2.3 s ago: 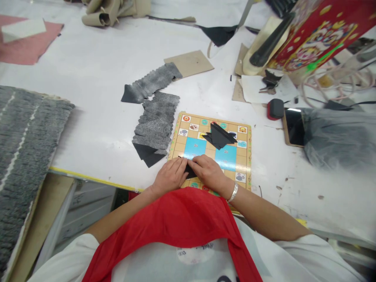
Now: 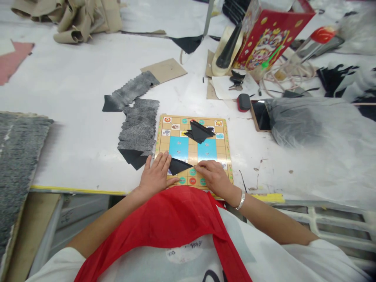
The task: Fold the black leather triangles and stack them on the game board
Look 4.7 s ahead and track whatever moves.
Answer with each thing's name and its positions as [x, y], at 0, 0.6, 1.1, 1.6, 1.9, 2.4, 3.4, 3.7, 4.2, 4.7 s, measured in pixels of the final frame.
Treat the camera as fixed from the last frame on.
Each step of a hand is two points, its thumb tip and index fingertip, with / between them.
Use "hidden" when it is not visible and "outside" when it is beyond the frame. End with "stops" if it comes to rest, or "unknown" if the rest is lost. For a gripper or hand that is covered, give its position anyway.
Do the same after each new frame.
black leather triangle: [177, 166] [183, 153] [196, 131] stops
black leather triangle: [137, 163] [137, 163] [130, 160] [138, 132] [167, 141] [169, 160] stops
left hand: [178, 177]/[171, 155] [136, 165]/[135, 156] [124, 157]/[126, 156] [133, 161]/[130, 155] [134, 163]/[129, 157] [164, 167]/[166, 160] [164, 168]/[165, 160] [166, 169]/[165, 159] [169, 169]/[164, 154] [169, 166]/[161, 150]
right hand: [201, 172]/[194, 167] [195, 147]/[198, 150] [132, 156]/[134, 154] [139, 124]/[143, 134] [174, 145]/[173, 144] [168, 154]/[171, 151] [172, 158]/[169, 156] stops

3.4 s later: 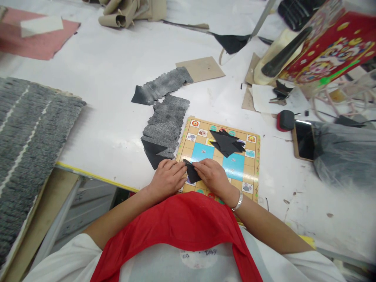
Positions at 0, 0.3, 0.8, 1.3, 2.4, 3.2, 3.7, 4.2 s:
left hand: [185, 177]/[187, 169] [186, 179]/[187, 167] [190, 180]/[187, 162] [192, 177]/[185, 157] [198, 192]/[199, 168] [201, 196]/[205, 174] [197, 185]/[209, 176] [202, 190]/[210, 176]
right hand: [196, 169]/[192, 165] [196, 170]/[191, 165] [196, 171]/[191, 165] [195, 171]/[190, 164] [210, 187]/[205, 177] [219, 186]/[213, 178] stops

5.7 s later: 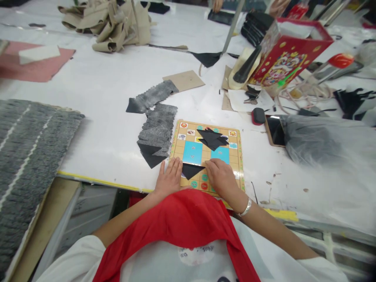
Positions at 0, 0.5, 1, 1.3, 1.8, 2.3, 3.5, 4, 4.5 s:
black leather triangle: [190, 170] [210, 139] stops
black leather triangle: [153, 161] [153, 161] [146, 157] [149, 135] [188, 112] [190, 161] stops
left hand: [190, 183]/[182, 162] [149, 162]/[149, 160] [149, 166]/[148, 170] [150, 164]/[151, 163] [150, 162]/[149, 160] [183, 167]/[186, 161] [190, 169]/[187, 153] stops
right hand: [208, 169]/[206, 166] [215, 137]/[215, 136] [144, 158]/[148, 159] [154, 134]/[153, 137] [196, 117]/[195, 119] [194, 158]/[194, 158] [193, 162]/[189, 156] stops

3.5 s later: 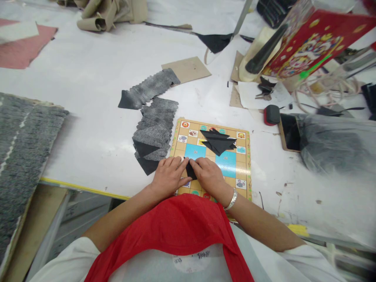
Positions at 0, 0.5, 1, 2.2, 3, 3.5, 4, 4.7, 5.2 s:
black leather triangle: [190, 170] [190, 170] [193, 170] [201, 174] [197, 171] [199, 171] [196, 175] [195, 179] [205, 157]
left hand: [190, 178]/[188, 159] [191, 177]/[188, 159] [192, 175]/[190, 161] [201, 193]/[202, 168] [203, 196]/[207, 173] [204, 197]/[207, 174] [193, 186]/[190, 161] [196, 189]/[187, 165] [164, 183]/[164, 172]
right hand: [194, 169]/[190, 162] [194, 168]/[190, 161] [195, 168]/[192, 162] [212, 184]/[207, 175] [217, 185]/[209, 177] [222, 187]/[214, 177] [219, 189]/[212, 180] [206, 175]/[207, 176] [219, 154]/[220, 157]

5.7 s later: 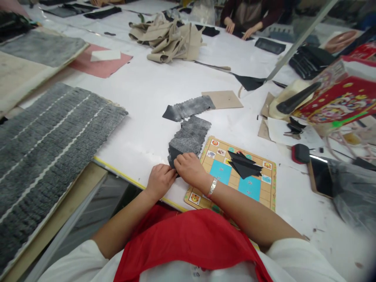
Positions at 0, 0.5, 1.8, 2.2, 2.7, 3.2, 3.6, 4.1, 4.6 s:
black leather triangle: [174, 166] [174, 166] [174, 166] [179, 168] [182, 146] [232, 134] [213, 190] stops
left hand: [176, 174]/[175, 173] [177, 174]/[175, 173] [176, 174]/[176, 172] [176, 174]/[176, 171] [181, 170]/[177, 166] [184, 165]/[181, 152] [199, 186]/[204, 183] [209, 196]/[211, 191] [208, 196]/[210, 188]
right hand: [176, 166]/[177, 166] [180, 150]/[182, 151] [174, 157]/[176, 159] [175, 157]/[176, 157] [189, 143]/[191, 146] [240, 136]/[241, 142] [217, 206]/[219, 205] [214, 184]/[217, 182] [215, 185]/[214, 185]

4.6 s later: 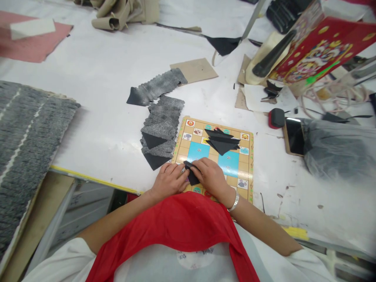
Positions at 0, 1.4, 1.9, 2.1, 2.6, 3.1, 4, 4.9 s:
black leather triangle: [192, 174] [192, 174] [195, 176] [197, 176] [198, 177] [195, 174] [199, 178] [216, 142]
black leather triangle: [155, 161] [155, 161] [155, 161] [155, 161] [155, 161] [155, 161] [155, 161] [148, 158]
left hand: [187, 180]/[189, 172] [188, 182]/[188, 164] [195, 183]/[194, 166] [196, 184]/[194, 166] [198, 190]/[196, 170] [196, 184]/[204, 174] [197, 191]/[197, 171] [141, 168]/[143, 167]
right hand: [192, 168]/[192, 167] [201, 176]/[195, 170] [202, 178]/[197, 171] [208, 181]/[203, 174] [211, 185]/[205, 177] [214, 187]/[206, 177] [219, 181]/[214, 176] [152, 164]/[154, 165]

